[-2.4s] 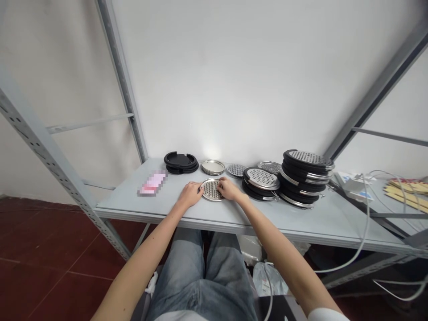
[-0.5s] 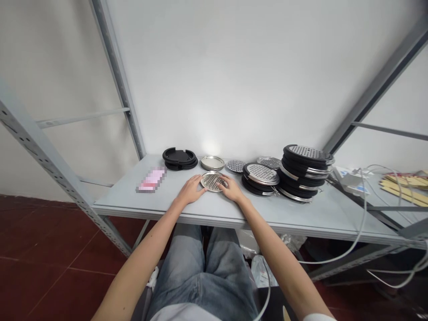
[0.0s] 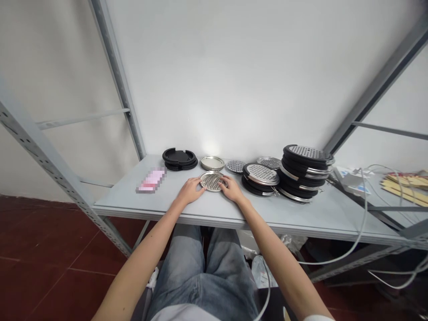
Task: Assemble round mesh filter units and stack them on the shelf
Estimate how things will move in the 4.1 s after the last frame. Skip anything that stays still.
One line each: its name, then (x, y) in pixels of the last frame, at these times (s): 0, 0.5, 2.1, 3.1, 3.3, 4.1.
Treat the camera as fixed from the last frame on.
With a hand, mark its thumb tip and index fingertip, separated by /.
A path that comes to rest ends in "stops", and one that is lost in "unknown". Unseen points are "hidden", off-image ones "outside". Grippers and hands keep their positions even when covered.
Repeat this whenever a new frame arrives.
perforated round metal lid: (269, 162) (269, 162) (265, 159) (212, 161) (211, 168) (213, 172)
left hand: (206, 187)/(205, 181) (205, 187)/(205, 182) (204, 182)/(205, 183) (203, 181)/(194, 166) (205, 184)/(195, 166) (208, 188)/(198, 167)
right hand: (219, 183)/(219, 178) (222, 171)/(220, 164) (258, 159)/(260, 160) (227, 164)/(230, 159) (223, 170)/(228, 163) (226, 174)/(225, 167)

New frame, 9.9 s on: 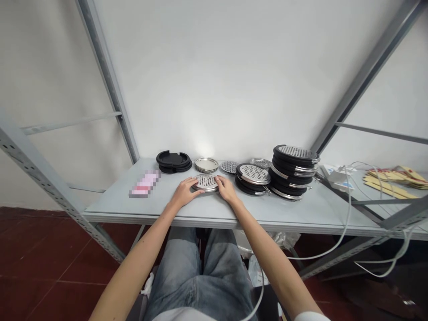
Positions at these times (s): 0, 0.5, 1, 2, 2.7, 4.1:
left hand: (203, 191)/(200, 182) (200, 186)/(197, 176) (198, 186)/(199, 179) (196, 186)/(200, 180) (198, 188)/(197, 175) (200, 187)/(200, 177)
right hand: (216, 178)/(212, 178) (213, 184)/(212, 178) (214, 182)/(217, 171) (213, 184)/(213, 175) (213, 183)/(213, 178) (212, 184)/(211, 181)

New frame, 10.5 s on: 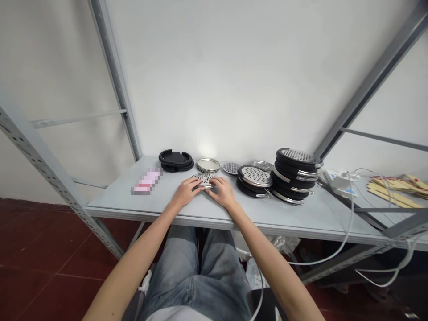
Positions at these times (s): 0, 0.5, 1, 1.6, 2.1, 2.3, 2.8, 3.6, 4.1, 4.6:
perforated round metal lid: (205, 180) (205, 182) (205, 184) (207, 185) (206, 187) (207, 186) (208, 187) (209, 185) stops
left hand: (203, 188)/(203, 181) (204, 191)/(204, 183) (205, 196)/(204, 187) (201, 188)/(202, 181) (201, 187)/(202, 179) (201, 187)/(202, 180) (199, 187)/(200, 180) (204, 191)/(202, 181) (196, 185)/(198, 181) (168, 165)/(169, 159)
right hand: (207, 190)/(208, 183) (219, 179)/(214, 180) (211, 186)/(212, 178) (215, 184)/(214, 182) (210, 186)/(211, 178) (209, 186)/(211, 179) (213, 183)/(213, 180) (216, 183)/(215, 180) (221, 183)/(219, 179) (220, 183)/(218, 180)

